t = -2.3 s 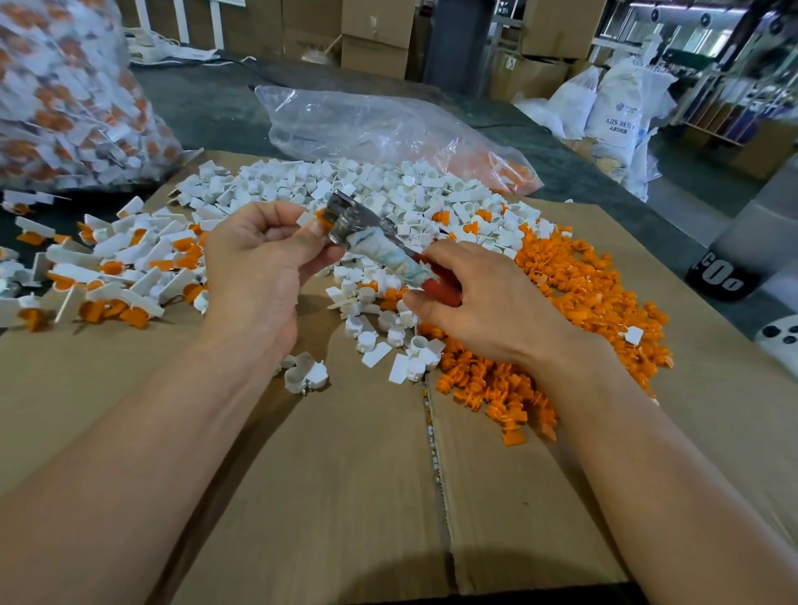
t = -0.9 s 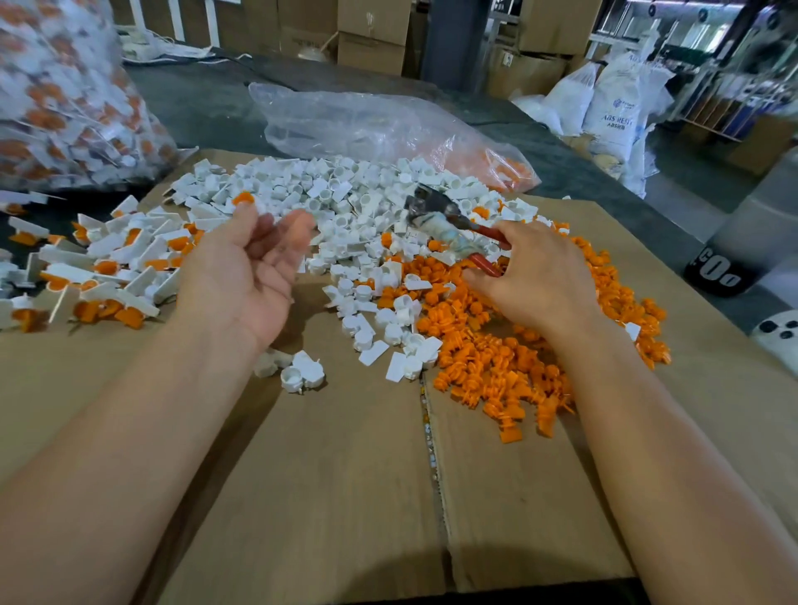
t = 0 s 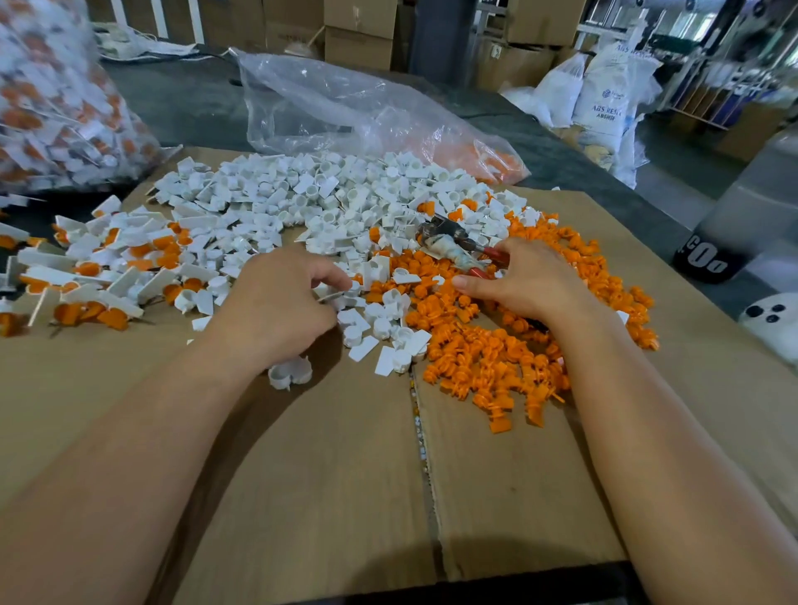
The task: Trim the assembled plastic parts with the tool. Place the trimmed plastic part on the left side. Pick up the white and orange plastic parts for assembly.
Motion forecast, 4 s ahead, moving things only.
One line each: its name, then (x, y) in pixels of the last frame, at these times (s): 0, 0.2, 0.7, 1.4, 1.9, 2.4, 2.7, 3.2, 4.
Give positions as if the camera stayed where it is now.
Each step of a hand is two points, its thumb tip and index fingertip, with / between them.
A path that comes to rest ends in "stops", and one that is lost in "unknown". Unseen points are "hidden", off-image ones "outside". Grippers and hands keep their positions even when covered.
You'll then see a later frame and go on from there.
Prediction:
red-handled cutting pliers with cloth wrap: (466, 250) (467, 251) (524, 266) stops
white plastic clip body: hidden (328, 295) (336, 287) (349, 274) (356, 268) (362, 263) (365, 264) (379, 263) (376, 268)
orange plastic insert: hidden hidden hidden hidden hidden (402, 258) (387, 265) stops
left hand: (328, 297)/(351, 276) (339, 298)/(352, 284) (338, 269)/(345, 260) (369, 284)/(366, 262) (373, 294)/(358, 287) (364, 269)/(363, 262) (377, 269)/(366, 277) (394, 292)/(394, 250) (392, 295)/(387, 264)
right hand: (447, 279)/(491, 250) (447, 280)/(490, 248) (426, 256)/(431, 257) (417, 314)/(412, 302) (422, 275)/(414, 266) (397, 262)/(400, 245) (385, 268)/(396, 269) (389, 266)/(397, 273) (378, 274)/(394, 285)

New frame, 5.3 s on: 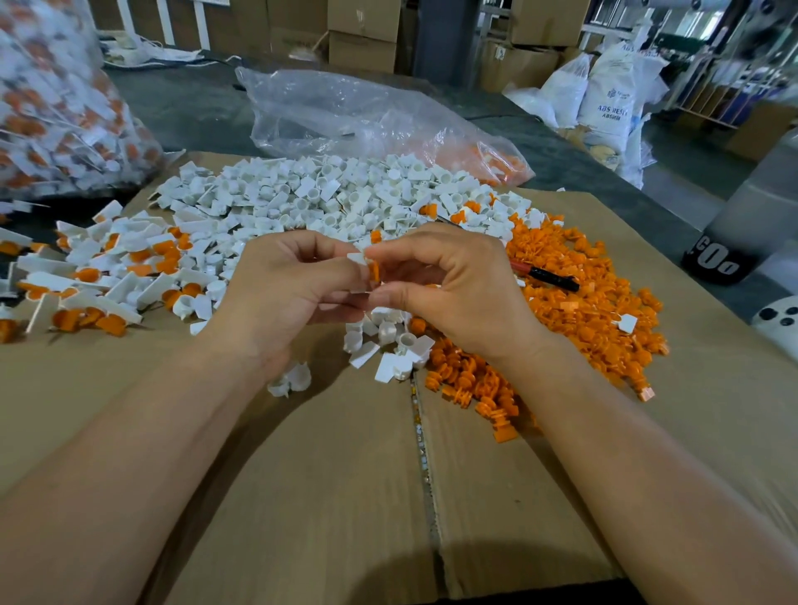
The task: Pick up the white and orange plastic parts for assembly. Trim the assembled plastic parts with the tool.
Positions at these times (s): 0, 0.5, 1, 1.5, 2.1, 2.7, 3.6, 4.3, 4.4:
red-handled cutting pliers with cloth wrap: (526, 269) (526, 269) (526, 269) (526, 269) (526, 269) (526, 269) (470, 258) (459, 250) (449, 259)
left hand: (372, 273)/(365, 266) (378, 276)/(366, 261) (383, 274)/(371, 261) (385, 274)/(372, 259) (376, 282)/(370, 268) (373, 275)/(367, 269) (369, 268)/(361, 255) (360, 268)/(353, 254) (362, 269)/(355, 253)
right hand: (367, 294)/(359, 240) (370, 284)/(364, 254) (372, 282)/(364, 247) (373, 282)/(365, 252) (368, 286)/(361, 237) (365, 283)/(367, 227) (469, 297)/(497, 250) (476, 278)/(485, 253) (473, 293)/(479, 267)

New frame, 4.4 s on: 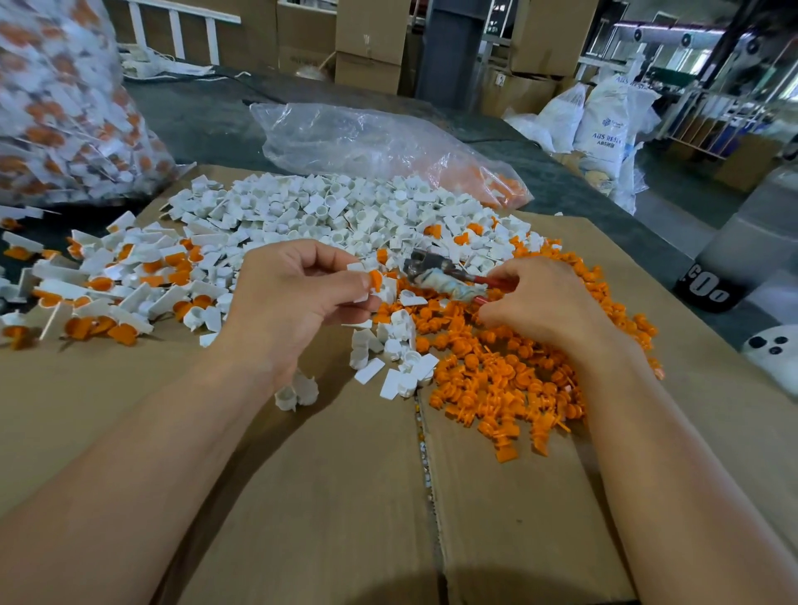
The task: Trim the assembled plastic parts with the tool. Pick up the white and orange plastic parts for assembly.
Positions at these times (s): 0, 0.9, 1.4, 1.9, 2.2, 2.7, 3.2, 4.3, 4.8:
red-handled cutting pliers with cloth wrap: (454, 279) (446, 295) (446, 295) (446, 295) (446, 295) (453, 289) (449, 225) (383, 266) (390, 265)
white plastic clip body: (360, 271) (373, 277) (373, 282) (374, 279) (367, 276) (359, 274) (324, 245) (309, 239) (312, 237)
orange plastic insert: (375, 279) (390, 287) (389, 293) (390, 288) (384, 283) (375, 280) (341, 248) (324, 241) (328, 235)
left hand: (371, 287)/(365, 271) (386, 291)/(380, 288) (388, 301)/(379, 292) (392, 296)/(381, 289) (384, 290)/(375, 280) (375, 286)/(366, 273) (345, 247)/(334, 243) (324, 245)/(323, 242) (331, 239)/(327, 241)
right hand: (475, 313)/(482, 287) (378, 300)/(378, 246) (381, 300)/(374, 266) (377, 306)/(378, 257) (463, 319)/(486, 272) (460, 324)/(474, 275) (449, 259)/(465, 257) (377, 306)/(415, 304) (388, 304)/(417, 308)

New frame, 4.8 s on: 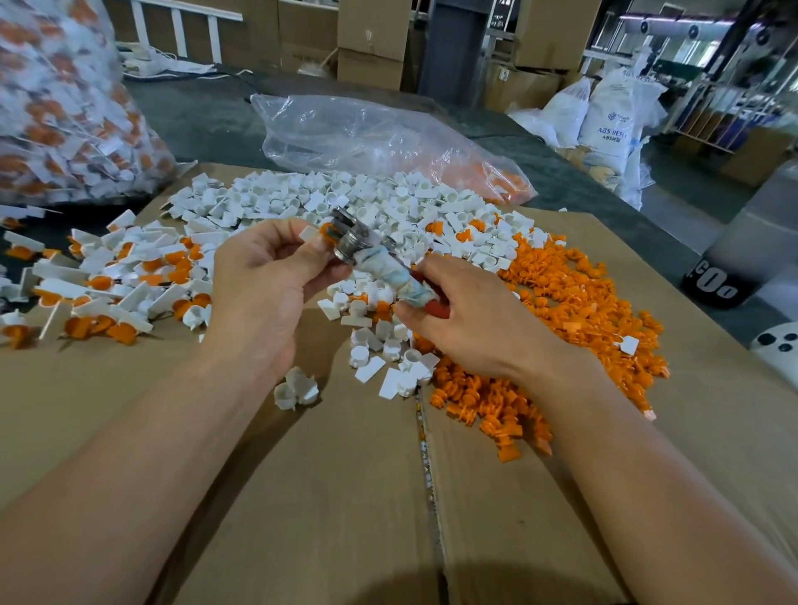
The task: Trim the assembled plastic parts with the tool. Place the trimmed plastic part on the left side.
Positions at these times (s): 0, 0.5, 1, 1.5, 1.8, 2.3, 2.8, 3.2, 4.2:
red-handled cutting pliers with cloth wrap: (384, 263) (380, 268) (377, 270) (376, 269) (397, 253) (468, 267) (471, 273) (461, 266) (545, 301)
white plastic clip body: (311, 234) (305, 242) (304, 246) (307, 242) (315, 241) (350, 268) (336, 255) hidden hidden
orange plastic insert: (327, 232) (320, 240) (318, 243) (321, 240) (333, 238) (363, 272) (347, 248) hidden hidden
left hand: (330, 237)/(326, 239) (324, 244)/(323, 245) (322, 249)/(320, 249) (327, 247)/(320, 246) (335, 243)/(329, 245) (353, 274)/(355, 253) (338, 255)/(333, 246) (186, 210)/(208, 207) (373, 275)/(352, 281)
right hand: (388, 303)/(418, 306) (381, 304)/(415, 310) (384, 307)/(407, 308) (382, 304)/(425, 310) (394, 285)/(424, 282) (452, 294)/(496, 276) (446, 297)/(491, 272) (434, 276)/(460, 249) (410, 320)/(403, 312)

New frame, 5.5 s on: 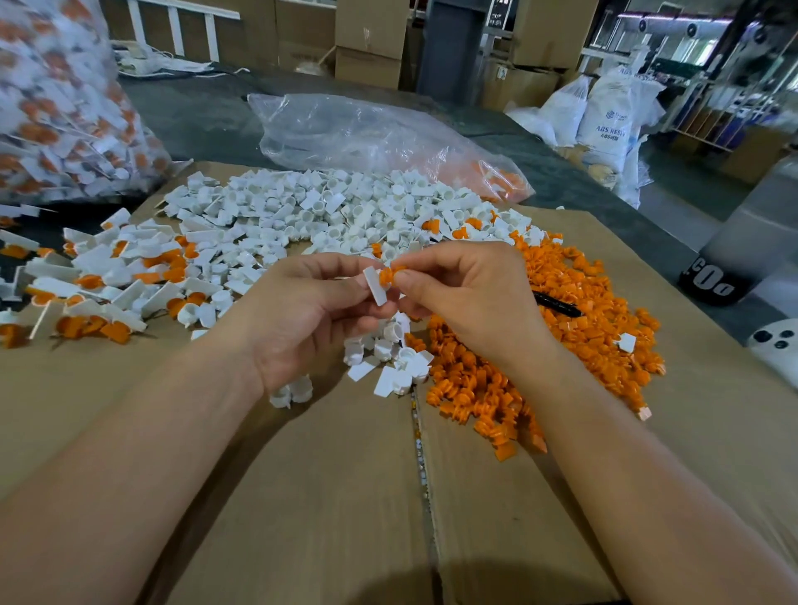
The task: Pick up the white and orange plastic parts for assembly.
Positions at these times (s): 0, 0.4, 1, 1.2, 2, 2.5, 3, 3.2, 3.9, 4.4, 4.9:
white plastic clip body: (375, 286) (381, 278) (381, 277) (381, 277) (366, 272) (370, 274) (363, 284) (362, 290) (362, 284) stops
orange plastic insert: (387, 276) (391, 281) (390, 280) (390, 280) (380, 280) (383, 279) (379, 296) (378, 300) (377, 289) (384, 284) (384, 289)
left hand: (376, 284)/(390, 274) (375, 290)/(386, 276) (376, 285)/(384, 272) (378, 288)/(386, 275) (381, 285)/(396, 293) (388, 280)/(381, 278) (373, 300)/(376, 297) (373, 308)/(375, 297) (381, 300)/(373, 290) (381, 295)/(378, 289) (380, 303)/(380, 295)
right hand: (392, 273)/(382, 265) (391, 271)/(390, 274) (390, 268)/(398, 292) (391, 267)/(397, 291) (368, 286)/(384, 285) (376, 284)/(373, 251) (377, 301)/(367, 272) (373, 304)/(363, 275) (376, 296)/(365, 263) (372, 299)/(367, 251) (379, 298)/(373, 277)

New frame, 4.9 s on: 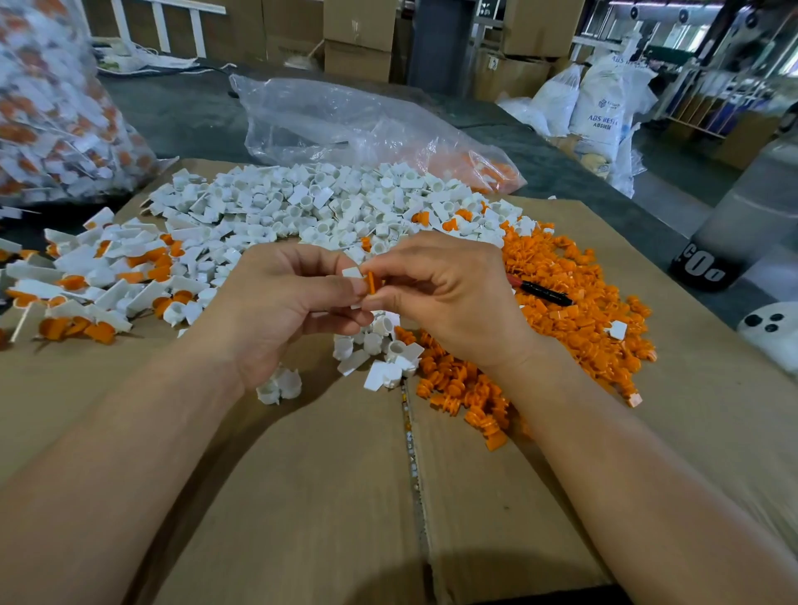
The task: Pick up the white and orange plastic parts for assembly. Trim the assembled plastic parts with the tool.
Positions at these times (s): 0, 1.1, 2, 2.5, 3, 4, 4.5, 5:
red-handled cutting pliers with cloth wrap: (520, 284) (520, 284) (520, 284) (520, 284) (459, 268) (389, 227) (367, 249) (361, 252)
white plastic clip body: (353, 276) (352, 266) (347, 267) (342, 265) (348, 268) (306, 228) (293, 222) (288, 228)
orange plastic insert: (370, 282) (370, 276) (365, 275) (360, 272) (367, 273) (325, 227) (313, 219) (305, 225)
left hand: (366, 296)/(366, 288) (369, 283)/(367, 278) (367, 283)/(354, 276) (365, 283)/(353, 271) (366, 280)/(360, 272) (325, 232)/(315, 229) (315, 225)/(304, 220) (308, 231)/(299, 228)
right hand: (366, 291)/(360, 270) (356, 298)/(352, 249) (368, 295)/(351, 250) (448, 261)/(472, 230) (453, 313)/(484, 260) (398, 268)/(411, 256) (380, 287)/(393, 284) (371, 293)/(399, 297)

